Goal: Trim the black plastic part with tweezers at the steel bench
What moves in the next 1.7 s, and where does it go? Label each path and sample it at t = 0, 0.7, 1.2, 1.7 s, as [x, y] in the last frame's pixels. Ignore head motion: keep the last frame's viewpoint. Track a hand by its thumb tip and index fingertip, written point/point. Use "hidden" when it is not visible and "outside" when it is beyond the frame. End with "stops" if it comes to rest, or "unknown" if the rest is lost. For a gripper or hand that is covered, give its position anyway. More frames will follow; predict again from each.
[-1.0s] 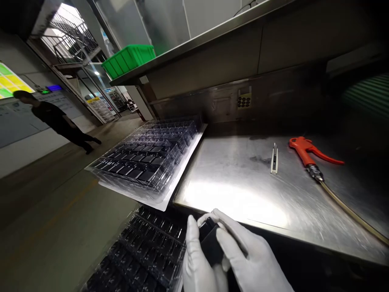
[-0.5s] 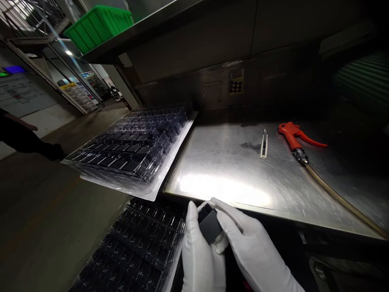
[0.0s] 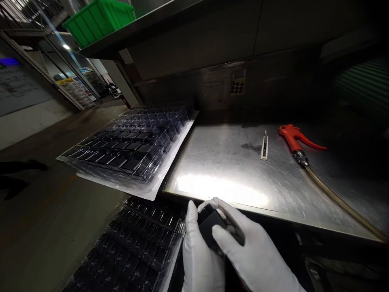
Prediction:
black plastic housing part: [211, 225] [211, 228] [212, 235] [214, 234]
left hand: [207, 208]/[196, 203] [221, 231]/[195, 201] [189, 209]/[210, 212] [222, 217]/[208, 208]
right hand: [213, 224]/[207, 200] [222, 209]/[210, 206] [223, 215]/[209, 204] [223, 221]/[212, 206]

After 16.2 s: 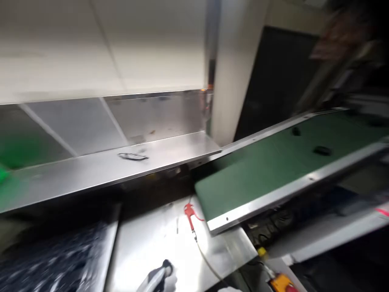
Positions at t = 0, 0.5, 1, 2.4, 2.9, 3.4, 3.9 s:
black plastic housing part: hidden outside outside [152, 276] [145, 277] [141, 280] [142, 281]
pale metal-tipped tweezers: [177, 225] [177, 225] [177, 235] [171, 248] [170, 243] stops

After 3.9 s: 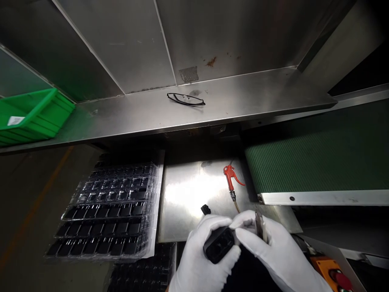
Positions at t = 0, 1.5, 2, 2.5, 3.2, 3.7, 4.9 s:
black plastic housing part: [219, 244] [225, 257] [186, 218] [187, 207] [210, 247] [212, 249] [191, 241]
pale metal-tipped tweezers: [260, 226] [248, 238] [266, 214] [256, 220] [257, 273] [231, 289] hidden
left hand: [234, 245]/[234, 226] [239, 274]/[241, 247] [192, 219]/[189, 221] [195, 205]/[191, 209] [199, 227]/[210, 275] [205, 228]/[215, 252] [187, 220]/[193, 259]
right hand: [234, 231]/[234, 237] [246, 242]/[248, 256] [264, 209]/[267, 229] [253, 215]/[254, 227] [237, 258]/[225, 237] [236, 272]/[219, 279] unknown

